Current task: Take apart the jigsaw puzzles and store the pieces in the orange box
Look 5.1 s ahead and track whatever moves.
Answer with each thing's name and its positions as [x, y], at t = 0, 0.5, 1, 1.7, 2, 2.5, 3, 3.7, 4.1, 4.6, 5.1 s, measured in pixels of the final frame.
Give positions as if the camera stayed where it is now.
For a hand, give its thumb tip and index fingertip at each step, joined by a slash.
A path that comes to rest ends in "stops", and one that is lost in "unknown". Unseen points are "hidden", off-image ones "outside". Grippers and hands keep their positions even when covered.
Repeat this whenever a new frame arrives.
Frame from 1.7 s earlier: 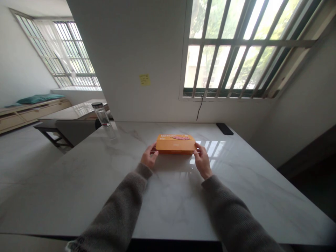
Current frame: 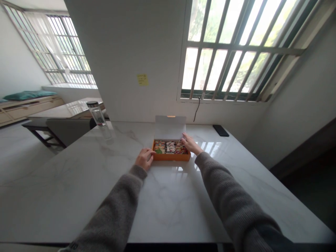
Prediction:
orange cardboard box: [171, 150] [171, 152] [172, 160] stops
green-topped stack of puzzle pieces: [160, 147] [160, 147] [160, 147] [157, 156] [156, 156] [158, 146] [150, 152] [166, 187] [166, 189] [166, 190] [163, 186]
left hand: [152, 155]/[156, 154] [153, 155]/[155, 156] [153, 155]/[154, 152] [153, 156]/[155, 147] [153, 155]/[155, 147] [153, 152]/[148, 141] [149, 153]/[147, 143] [163, 193]/[163, 173] [164, 194]/[163, 169] [179, 207]/[182, 184] [173, 207]/[173, 192]
right hand: [182, 139]/[181, 134] [182, 142]/[180, 141] [183, 147]/[181, 143] [159, 163]/[161, 150] [158, 164]/[159, 154] [159, 150]/[159, 142] [161, 147]/[160, 136] [176, 151]/[172, 148] [173, 156]/[172, 148] stops

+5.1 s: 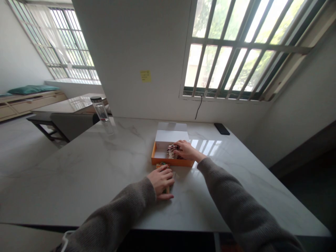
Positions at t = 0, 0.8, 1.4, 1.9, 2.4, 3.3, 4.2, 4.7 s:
navy-topped stack of puzzle pieces: [172, 151] [173, 151] [172, 151] [172, 151] [172, 150] [169, 147] [188, 180] [187, 185]
left hand: [173, 198]/[173, 185] [171, 159]/[172, 148] [172, 158]/[173, 148] [168, 160]/[173, 147] [171, 160]/[173, 146] [169, 155]/[170, 141] [187, 193]/[190, 170] [188, 199]/[189, 171]
right hand: [175, 152]/[173, 145] [175, 159]/[172, 145] [175, 159]/[171, 144] [174, 157]/[171, 144] [178, 150]/[173, 141] [177, 145]/[174, 136] [191, 160]/[184, 158] [187, 163]/[180, 162]

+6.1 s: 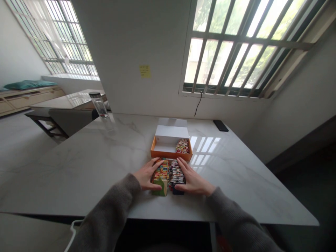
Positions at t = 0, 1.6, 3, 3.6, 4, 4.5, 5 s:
red and teal stack of puzzle pieces: [183, 146] [184, 146] [177, 135] [191, 153] [197, 174] [196, 176] [193, 176]
left hand: [159, 189]/[164, 162] [183, 150]/[182, 141] [178, 144]/[178, 129] [190, 165]/[196, 137] [192, 185]/[203, 155] [192, 185]/[203, 159] [194, 179]/[198, 157]
right hand: [176, 188]/[177, 158] [191, 148]/[188, 138] [187, 142]/[188, 133] [193, 163]/[194, 140] [199, 184]/[197, 159] [198, 186]/[195, 160] [197, 184]/[193, 160]

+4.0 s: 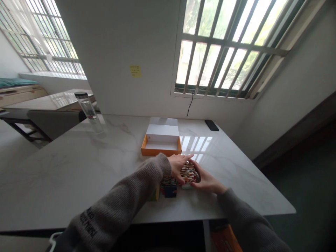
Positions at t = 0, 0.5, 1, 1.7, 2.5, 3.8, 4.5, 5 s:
orange cardboard box: [162, 145] [162, 145] [162, 145] [162, 145] [162, 145] [162, 144] [159, 137] [156, 141]
red and teal stack of puzzle pieces: [189, 174] [189, 176] [186, 176] [184, 180] stops
left hand: [184, 185]/[195, 155] [185, 185]/[195, 158] [186, 179]/[190, 157] [146, 148]/[148, 144] [145, 143]/[145, 138] [145, 149]/[147, 139] [144, 140]/[142, 133] [143, 138]/[142, 133]
right hand: [191, 183]/[189, 159] [190, 185]/[187, 160] [189, 184]/[185, 160] [182, 176]/[179, 163] [184, 142]/[183, 137] [182, 145]/[181, 139] [181, 134]/[180, 130] [172, 140]/[168, 136]

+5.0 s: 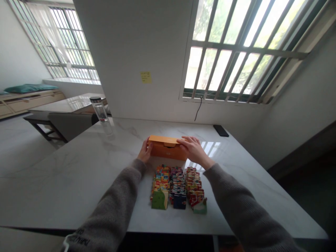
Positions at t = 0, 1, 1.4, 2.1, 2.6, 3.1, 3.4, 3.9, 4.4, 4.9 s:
right hand: [181, 146]/[176, 141] [172, 142]/[167, 137] [170, 143]/[166, 136] [169, 141]/[167, 137] [170, 142]/[166, 138] [170, 148]/[166, 139] [183, 143]/[188, 136] [186, 152]/[184, 145] [186, 155]/[183, 148] [183, 153]/[184, 144]

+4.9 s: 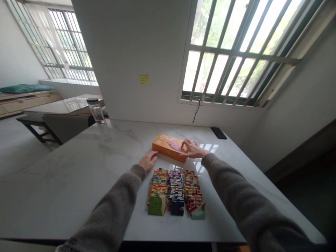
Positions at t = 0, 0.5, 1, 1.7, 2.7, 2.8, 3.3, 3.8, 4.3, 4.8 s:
orange cardboard box: [171, 148] [183, 146] [212, 148] [233, 150] stops
green-topped stack of puzzle pieces: [158, 193] [158, 193] [158, 193] [158, 193] [159, 193] [159, 191] [160, 181] [156, 171] [156, 153] [162, 153]
left hand: [156, 157]/[159, 153] [156, 158]/[159, 155] [157, 158]/[159, 155] [157, 157]/[159, 155] [160, 207]/[165, 167] [161, 203]/[166, 168] [159, 191]/[167, 165] [156, 180]/[162, 163] [160, 150]/[157, 147] [161, 150]/[158, 145]
right hand: [181, 156]/[182, 147] [187, 153]/[190, 144] [212, 153]/[217, 148] [228, 154]/[236, 150] [178, 202]/[172, 181] [175, 195]/[168, 180] [181, 183]/[174, 174] [182, 175]/[175, 170] [174, 158]/[170, 153] [165, 155]/[164, 147]

